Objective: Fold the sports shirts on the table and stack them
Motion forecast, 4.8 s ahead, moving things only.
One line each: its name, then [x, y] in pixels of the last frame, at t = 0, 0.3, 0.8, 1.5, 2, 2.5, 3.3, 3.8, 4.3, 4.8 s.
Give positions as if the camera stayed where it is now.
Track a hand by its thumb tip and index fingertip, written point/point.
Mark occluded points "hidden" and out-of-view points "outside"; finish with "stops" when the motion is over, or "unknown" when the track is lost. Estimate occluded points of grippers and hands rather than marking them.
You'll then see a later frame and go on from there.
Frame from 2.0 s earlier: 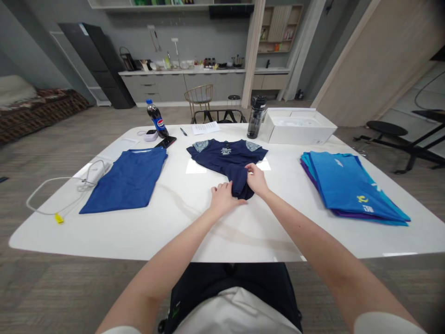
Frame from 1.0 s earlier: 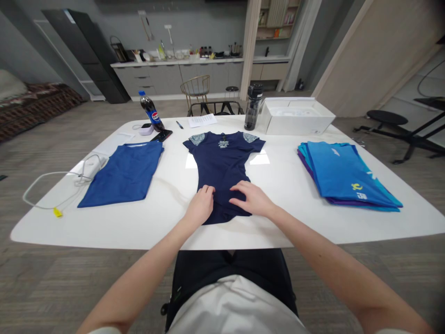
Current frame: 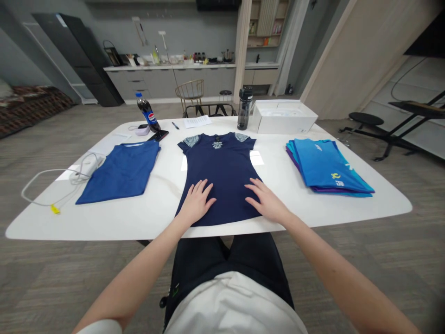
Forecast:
navy T-shirt with patterned shoulders: [220, 174] [222, 177] [222, 175] [224, 185] [230, 186] [231, 183] [215, 183] [216, 188] [217, 185] [217, 184]
left hand: [212, 199]/[212, 188] [213, 205]/[214, 191] [216, 191]/[215, 181] [216, 150]/[216, 144] [230, 136]/[228, 135] [233, 136]/[235, 135] [201, 132]/[201, 131] [216, 152]/[215, 146] [220, 170]/[224, 168] [223, 164]/[226, 165]
right hand: [250, 199]/[247, 189] [245, 216]/[244, 198] [237, 191]/[238, 184] [249, 149]/[253, 148] [253, 140]/[256, 142] [255, 143]/[258, 145] [213, 136]/[213, 136] [228, 167]/[227, 160] [234, 170]/[236, 172] [238, 193]/[242, 195]

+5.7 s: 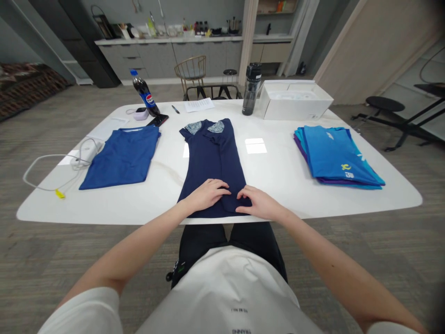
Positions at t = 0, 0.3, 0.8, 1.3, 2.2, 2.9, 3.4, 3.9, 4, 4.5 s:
navy T-shirt with patterned shoulders: [214, 167] [215, 168] [215, 170] [217, 167] [217, 176] [216, 171] [221, 173] stops
left hand: [220, 194]/[230, 194] [224, 204]/[232, 203] [223, 216]/[225, 214] [222, 170]/[225, 166] [209, 123]/[210, 120] [185, 126]/[183, 129] [220, 113]/[222, 112] [224, 136]/[224, 135] [224, 136]/[226, 134] [218, 156]/[215, 153]
right hand: [237, 209]/[238, 200] [243, 211]/[241, 202] [247, 214]/[243, 212] [235, 170]/[235, 170] [228, 133]/[230, 129] [196, 125]/[193, 124] [227, 115]/[226, 116] [228, 124]/[229, 124] [230, 121]/[230, 122] [220, 148]/[218, 144]

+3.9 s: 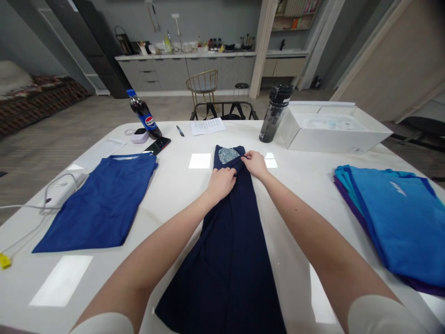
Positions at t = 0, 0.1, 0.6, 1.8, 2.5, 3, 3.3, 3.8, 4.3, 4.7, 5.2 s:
navy T-shirt with patterned shoulders: [232, 237] [231, 239] [232, 240] [233, 242] [240, 250] [241, 243] [239, 236] stops
left hand: [237, 178]/[237, 175] [238, 177]/[240, 175] [228, 210]/[225, 203] [190, 292]/[188, 280] outside/[248, 325] [237, 239]/[237, 233] [238, 188]/[235, 182] [239, 171]/[239, 171] [236, 185]/[233, 173] [236, 185]/[233, 172] [242, 222]/[243, 205]
right hand: [243, 157]/[243, 157] [246, 155]/[245, 155] [232, 196]/[229, 189] [212, 256]/[207, 253] [249, 269]/[241, 266] [251, 237]/[248, 233] [248, 182]/[250, 177] [240, 153]/[238, 151] [237, 166]/[237, 160] [243, 197]/[241, 185] [249, 269]/[244, 242]

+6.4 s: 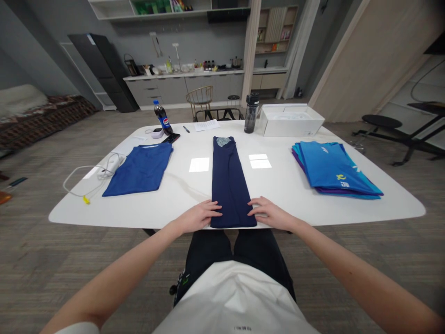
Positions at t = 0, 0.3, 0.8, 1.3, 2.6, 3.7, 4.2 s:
navy T-shirt with patterned shoulders: [229, 182] [229, 180] [229, 173] [227, 143] [225, 151] stops
left hand: [209, 218]/[223, 216] [212, 218]/[223, 216] [216, 201]/[226, 199] [221, 132]/[224, 135] [222, 144]/[225, 142] [228, 162]/[227, 155] [217, 171]/[216, 165]
right hand: [256, 217]/[249, 217] [255, 215]/[248, 217] [255, 199]/[247, 200] [238, 135]/[238, 137] [225, 142]/[226, 139] [230, 163]/[231, 156] [239, 169]/[244, 171]

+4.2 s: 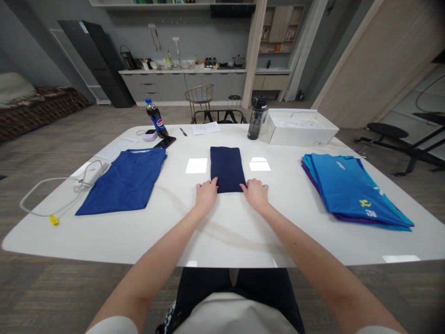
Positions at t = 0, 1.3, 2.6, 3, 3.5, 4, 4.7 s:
navy T-shirt with patterned shoulders: [227, 169] [235, 210] outside [389, 184] [358, 187] stops
left hand: [217, 187]/[216, 179] [222, 177]/[219, 171] outside [329, 152]/[313, 144] [258, 175]/[259, 173] [146, 174]/[142, 169] [138, 171]/[138, 173]
right hand: [242, 185]/[248, 187] [242, 178]/[243, 176] outside [378, 157]/[386, 150] [272, 170]/[270, 170] [193, 181]/[195, 181] [194, 177]/[197, 179]

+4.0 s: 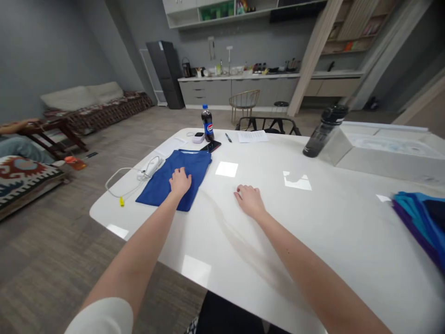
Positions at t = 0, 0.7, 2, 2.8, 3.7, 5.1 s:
royal blue polo shirt: [177, 178] [174, 178] [285, 231] [294, 241] [279, 236] [271, 213]
left hand: [191, 175]/[188, 169] [185, 172]/[185, 172] [293, 196]/[287, 186] [282, 186]/[284, 186] [282, 176]/[280, 178] [245, 176]/[240, 168]
right hand: [235, 192]/[236, 192] [237, 189]/[238, 191] [308, 251]/[303, 237] [298, 255]/[302, 258] [295, 233]/[296, 243] [345, 181]/[348, 181]

